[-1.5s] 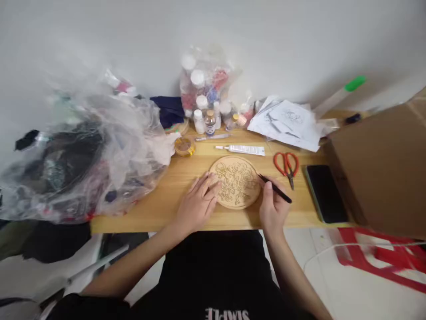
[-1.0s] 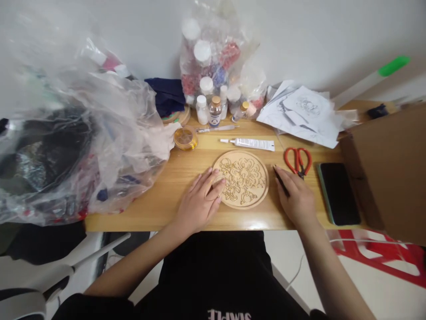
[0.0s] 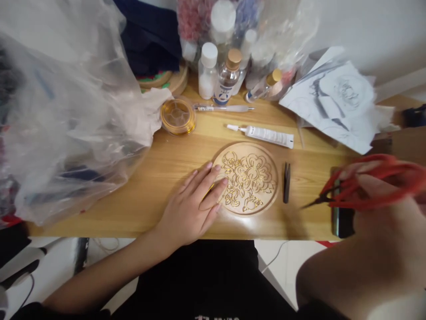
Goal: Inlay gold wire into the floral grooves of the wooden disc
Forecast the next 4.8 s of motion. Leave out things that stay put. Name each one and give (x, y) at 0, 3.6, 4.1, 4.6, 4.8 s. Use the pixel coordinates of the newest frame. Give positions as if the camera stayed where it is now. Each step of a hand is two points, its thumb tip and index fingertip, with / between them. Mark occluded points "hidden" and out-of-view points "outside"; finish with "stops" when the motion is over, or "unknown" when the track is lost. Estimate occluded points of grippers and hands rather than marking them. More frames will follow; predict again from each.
red-handled scissors: (363, 187) hidden hidden (260, 193) (260, 193)
length of gold wire: (214, 188) (214, 204) stops

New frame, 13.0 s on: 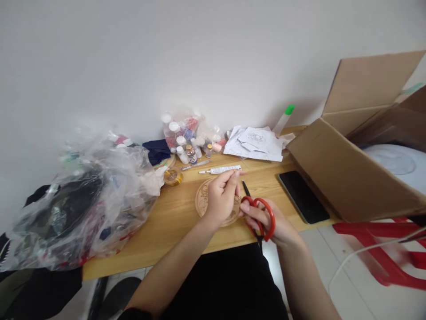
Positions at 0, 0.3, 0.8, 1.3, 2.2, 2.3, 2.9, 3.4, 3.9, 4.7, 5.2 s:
red-handled scissors: (258, 220) (262, 180) (258, 175) (264, 177) stops
length of gold wire: (214, 208) (214, 199) hidden hidden (213, 189) (213, 189) (212, 190) hidden hidden hidden hidden
left hand: (238, 169)/(244, 175) (215, 168)/(222, 173) (201, 169)/(204, 176) (207, 170)/(212, 173) (205, 167)/(208, 173) (205, 167)/(209, 172) (205, 167)/(209, 173) (206, 167)/(209, 173) (208, 167)/(211, 168) unknown
right hand: (239, 204)/(243, 217) (254, 176)/(263, 181) (253, 171)/(252, 173) (212, 187)/(212, 190) (217, 199)/(208, 193) (216, 202)/(209, 196) (214, 201)/(208, 197) (216, 193)/(217, 199) (300, 267)/(303, 271) unknown

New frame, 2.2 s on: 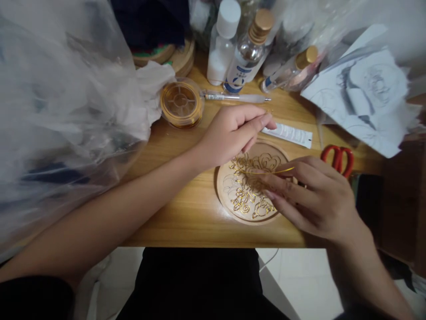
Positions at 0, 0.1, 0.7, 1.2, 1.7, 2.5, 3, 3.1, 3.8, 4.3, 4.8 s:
left hand: (273, 114)/(276, 133) (271, 114)/(276, 133) (274, 114)/(275, 134) (277, 117)/(274, 135) (293, 121)/(283, 122) unknown
right hand: (267, 191)/(255, 176) (262, 196)/(250, 178) (257, 191)/(247, 179) (288, 194)/(277, 200) (301, 266)/(301, 267) unknown

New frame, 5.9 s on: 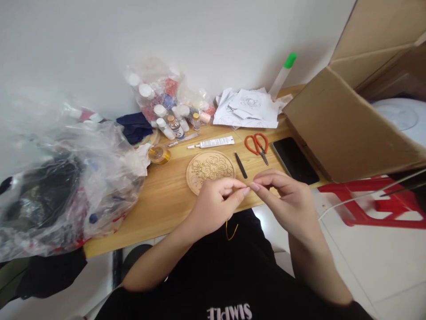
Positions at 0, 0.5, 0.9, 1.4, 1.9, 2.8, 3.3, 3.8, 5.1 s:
length of gold wire: (227, 227) (226, 229) (227, 233) (231, 235) (249, 204) (256, 194) stops
left hand: (251, 189)/(252, 194) (255, 195)/(253, 202) (261, 200)/(258, 205) (256, 198)/(255, 204) (253, 197)/(254, 204) (253, 195)/(253, 200) (254, 196)/(254, 200) (254, 198)/(254, 203) (253, 198)/(255, 205)
right hand: (251, 185)/(252, 189) (257, 190)/(259, 197) (262, 195)/(267, 205) (259, 193)/(263, 201) (257, 199)/(261, 204) (257, 195)/(258, 197) stops

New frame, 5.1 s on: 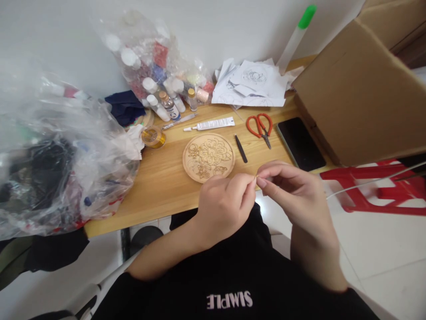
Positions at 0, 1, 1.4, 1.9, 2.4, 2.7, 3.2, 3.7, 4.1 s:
length of gold wire: (256, 178) (255, 180) (230, 170) (229, 171) (203, 214) (160, 175) (154, 174) hidden hidden
left hand: (251, 181)/(253, 189) (250, 182)/(253, 189) (247, 180)/(249, 186) (246, 179)/(247, 187) (227, 176)/(226, 182) (175, 156)/(171, 165) (169, 151)/(168, 157) (160, 180)/(163, 137) outside/(219, 319)
right hand: (256, 179)/(259, 180) (257, 181)/(260, 182) (261, 182)/(264, 178) (268, 176)/(273, 177) (292, 208)/(296, 210) (287, 210)/(296, 223) (266, 196)/(274, 203) (176, 211)/(169, 203) (192, 301)/(194, 295)

